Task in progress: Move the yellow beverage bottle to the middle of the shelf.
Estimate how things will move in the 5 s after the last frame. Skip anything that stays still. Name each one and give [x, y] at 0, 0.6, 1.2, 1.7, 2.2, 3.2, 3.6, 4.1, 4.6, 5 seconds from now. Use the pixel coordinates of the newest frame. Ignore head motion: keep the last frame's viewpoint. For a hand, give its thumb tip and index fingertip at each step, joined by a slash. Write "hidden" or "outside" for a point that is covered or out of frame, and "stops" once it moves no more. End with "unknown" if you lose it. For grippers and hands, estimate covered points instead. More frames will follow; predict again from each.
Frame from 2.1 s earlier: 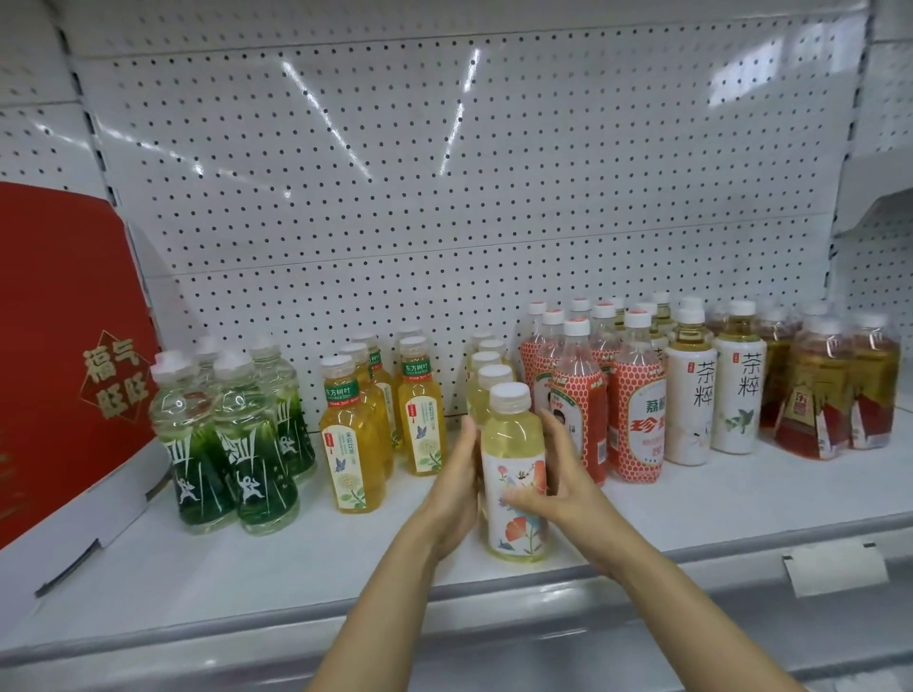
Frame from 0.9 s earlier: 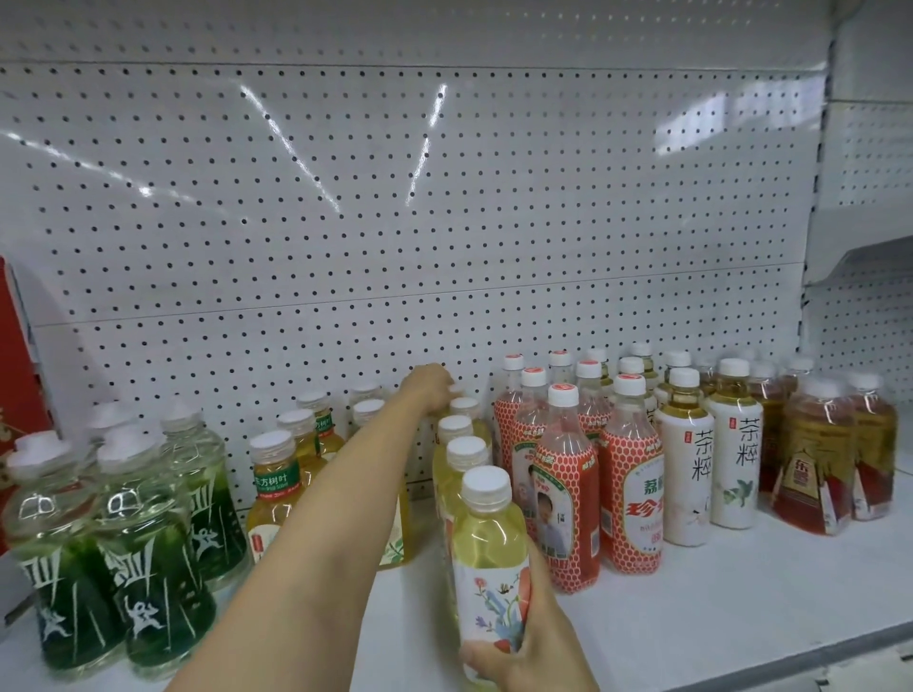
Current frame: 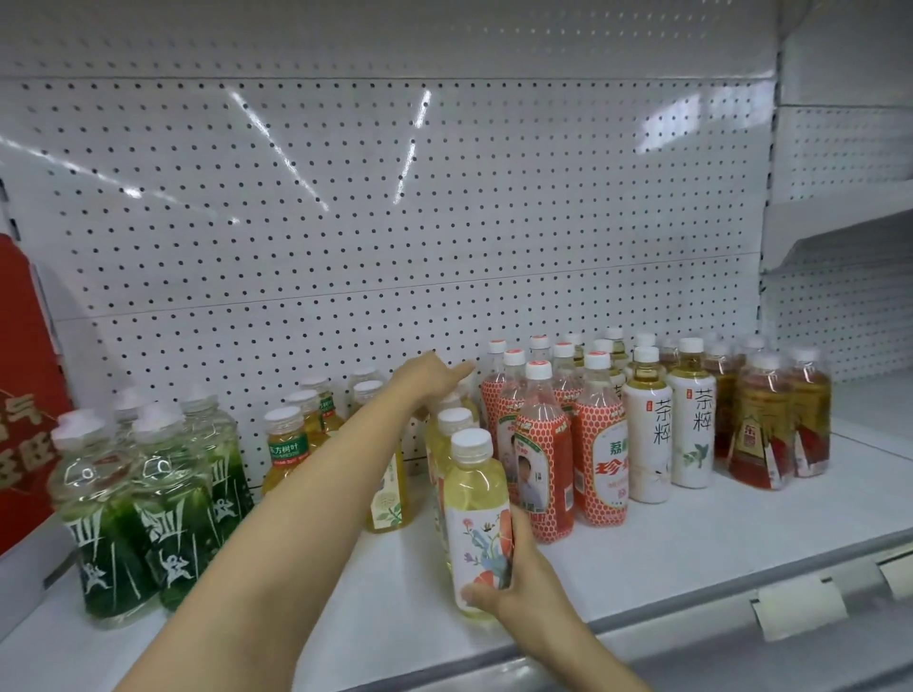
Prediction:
pale yellow tea bottle with illustrated label: [478, 525] [482, 525] [508, 529] [461, 535] [459, 528] [441, 517] [429, 509] [425, 507] [410, 440] [413, 438]
pale yellow tea bottle with illustrated label: [444, 459] [444, 459] [448, 500] [335, 539] stops
pale yellow tea bottle with illustrated label: hidden hidden [465, 436] [465, 436] [465, 436] [465, 436] [465, 436] [466, 460] [484, 494] [486, 489]
amber tea bottle with green collar: [385, 478] [385, 478] [385, 478] [385, 478] [379, 462] [368, 460] stops
left hand: [472, 365]/[437, 375] [472, 401]/[452, 414] [463, 431]/[439, 447] [359, 471]/[325, 483] [393, 406]/[385, 388] [367, 393]/[367, 376] [420, 364]/[416, 349] [423, 456]/[422, 437] [415, 395]/[399, 385] [412, 401]/[398, 383]
right hand: [465, 597]/[484, 507] [462, 568]/[487, 507] [491, 574]/[506, 502] [449, 586]/[461, 514] [445, 582]/[455, 504] [438, 578]/[444, 501] [451, 517]/[446, 459] [447, 415]/[443, 392] [467, 439]/[461, 411] [462, 438]/[448, 398]

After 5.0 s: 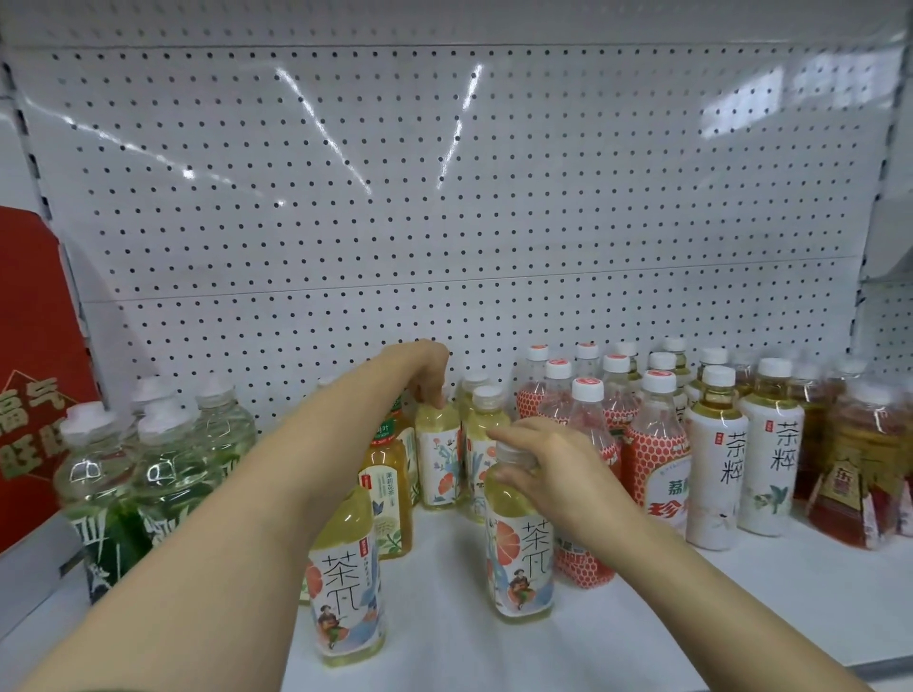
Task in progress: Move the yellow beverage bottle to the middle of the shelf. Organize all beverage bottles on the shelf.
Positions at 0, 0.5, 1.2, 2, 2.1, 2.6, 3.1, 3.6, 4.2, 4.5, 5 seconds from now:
pale yellow tea bottle with illustrated label: [344, 571] [344, 571] [421, 517] [436, 472] [437, 472] [443, 478] [444, 479] [437, 465] stops
pale yellow tea bottle with illustrated label: [519, 535] [520, 531] [520, 539] [501, 502] [500, 493] [496, 486] [495, 486] [497, 479] stops
amber tea bottle with green collar: [293, 539] [293, 539] [293, 539] [293, 539] [293, 539] [293, 539] [293, 539] [305, 511] [337, 509] stops
left hand: [440, 408]/[427, 386] [405, 409]/[390, 392] [440, 452]/[423, 442] [438, 408]/[429, 412] [434, 433]/[430, 410] [432, 441]/[429, 396] [424, 443]/[428, 390] [348, 510]/[272, 463] [377, 540]/[316, 504] [367, 565]/[296, 456] [378, 562]/[310, 456]
right hand: [494, 465]/[479, 416] [492, 464]/[487, 416] [497, 461]/[498, 418] [487, 437]/[482, 402] [487, 429]/[482, 398] [492, 479]/[481, 407] [496, 476]/[484, 399] [466, 515]/[455, 446] [382, 556]/[382, 481] [361, 534]/[398, 448] [364, 524]/[402, 443]

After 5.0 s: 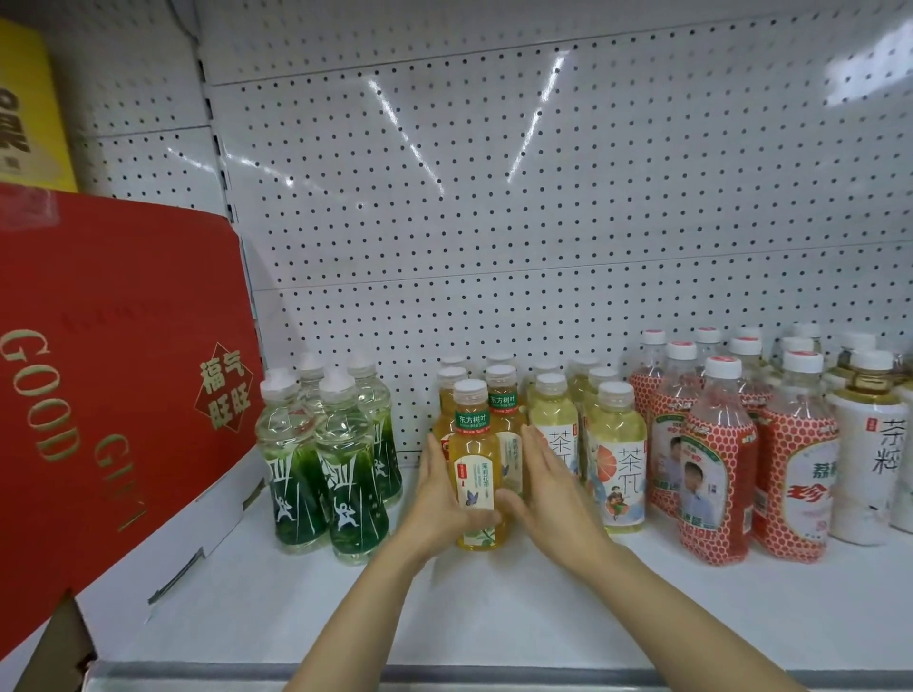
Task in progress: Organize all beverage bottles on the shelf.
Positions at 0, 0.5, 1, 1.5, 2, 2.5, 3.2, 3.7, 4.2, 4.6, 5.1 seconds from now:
pale yellow tea bottle with illustrated label: [616, 458] [616, 458] [616, 458] [616, 458] [616, 458] [616, 458] [616, 458] [616, 458] [616, 458] [614, 441] [585, 452]
left hand: [510, 519]/[440, 424] [383, 516]/[361, 462] [328, 506]/[281, 454] [248, 421]/[296, 427] [266, 418]/[313, 431] [325, 509]/[327, 453] [450, 458]/[409, 392] [504, 508]/[440, 436] [512, 485]/[439, 436] [507, 482]/[449, 454] [506, 480]/[439, 445]
right hand: [494, 485]/[526, 416] [438, 526]/[442, 469] [331, 540]/[380, 461] [328, 509]/[402, 425] [345, 518]/[381, 436] [346, 521]/[388, 435] [486, 520]/[477, 469] [530, 501]/[526, 439] [573, 487]/[580, 417] [593, 461]/[613, 377] [566, 465]/[596, 379]

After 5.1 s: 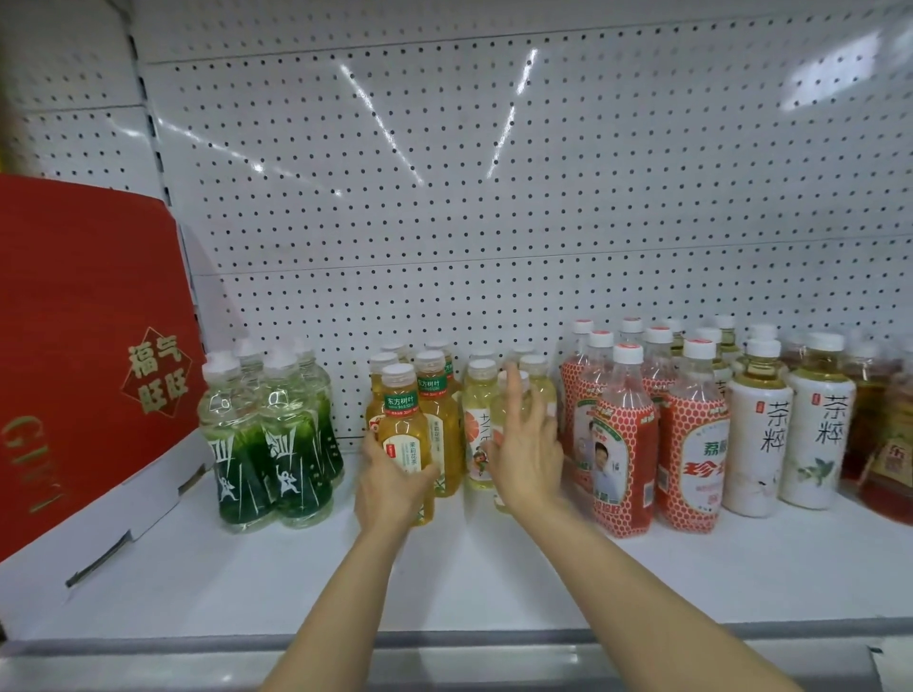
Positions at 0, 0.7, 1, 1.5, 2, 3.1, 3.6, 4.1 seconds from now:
red patterned lychee soda bottle: [623, 441] [623, 441] [617, 437] [612, 436] [596, 425] [614, 432] stops
red patterned lychee soda bottle: [693, 438] [693, 438] [689, 435] [674, 433] [661, 427] stops
white-label tea bottle: [756, 429] [756, 429] [756, 429] [756, 429] [756, 429] [730, 417] [727, 419] [715, 413]
white-label tea bottle: [816, 422] [816, 422] [816, 422] [816, 422] [816, 422] [789, 417] [780, 418] [804, 415]
left hand: [437, 462]/[374, 430] [539, 432]/[499, 383] [673, 480]/[587, 420] [671, 481]/[584, 449] [639, 481]/[583, 454] [751, 456]/[770, 422] [759, 453]/[764, 412] outside/[858, 404]
right hand: [493, 447]/[518, 365] [607, 483]/[611, 429] [707, 492]/[736, 425] [663, 484]/[695, 443] [650, 485]/[683, 450] [773, 448]/[811, 421] [769, 452]/[801, 428] outside

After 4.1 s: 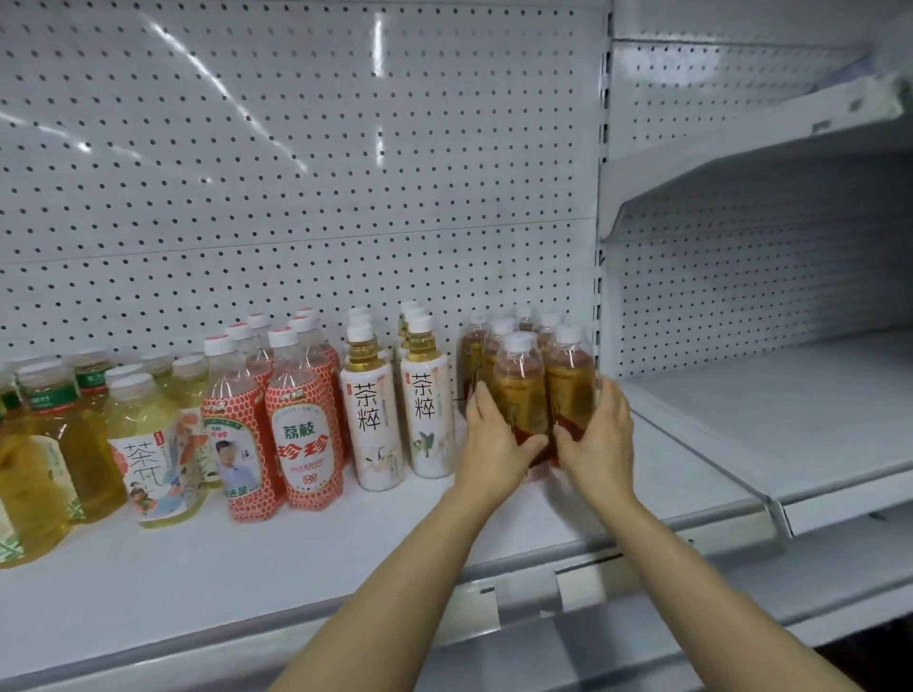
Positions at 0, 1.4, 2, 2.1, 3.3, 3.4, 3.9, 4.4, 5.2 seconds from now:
left hand: [545, 435]/[485, 377] [556, 422]/[499, 386] [533, 379]/[502, 350] [532, 377]/[499, 353] [516, 321]/[499, 310] [517, 328]/[494, 317] [538, 337]/[487, 310] [543, 395]/[486, 341] [448, 469]/[450, 390]
right hand: [558, 425]/[592, 377] [595, 354]/[545, 376] [537, 415]/[582, 384] [545, 414]/[578, 381] [581, 299]/[543, 337] [578, 306]/[540, 342] [565, 381]/[550, 357] [545, 429]/[539, 386] [533, 434]/[508, 382]

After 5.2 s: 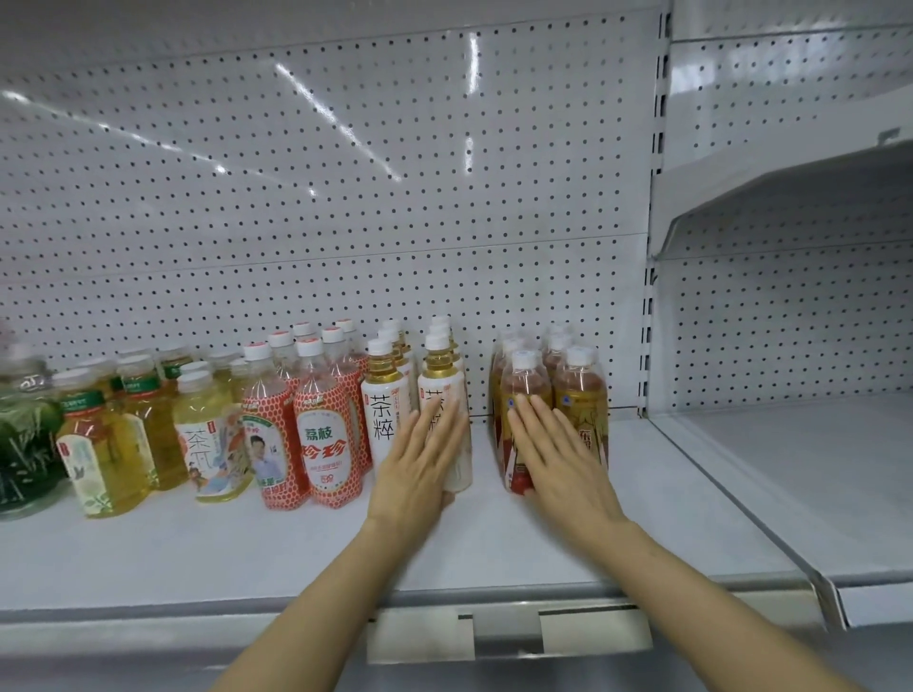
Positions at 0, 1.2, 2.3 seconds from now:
left hand: [458, 486]/[460, 408] [278, 464]/[262, 396] [179, 487]/[144, 417]
right hand: [544, 461]/[520, 405] [347, 465]/[322, 407] [308, 495]/[287, 429]

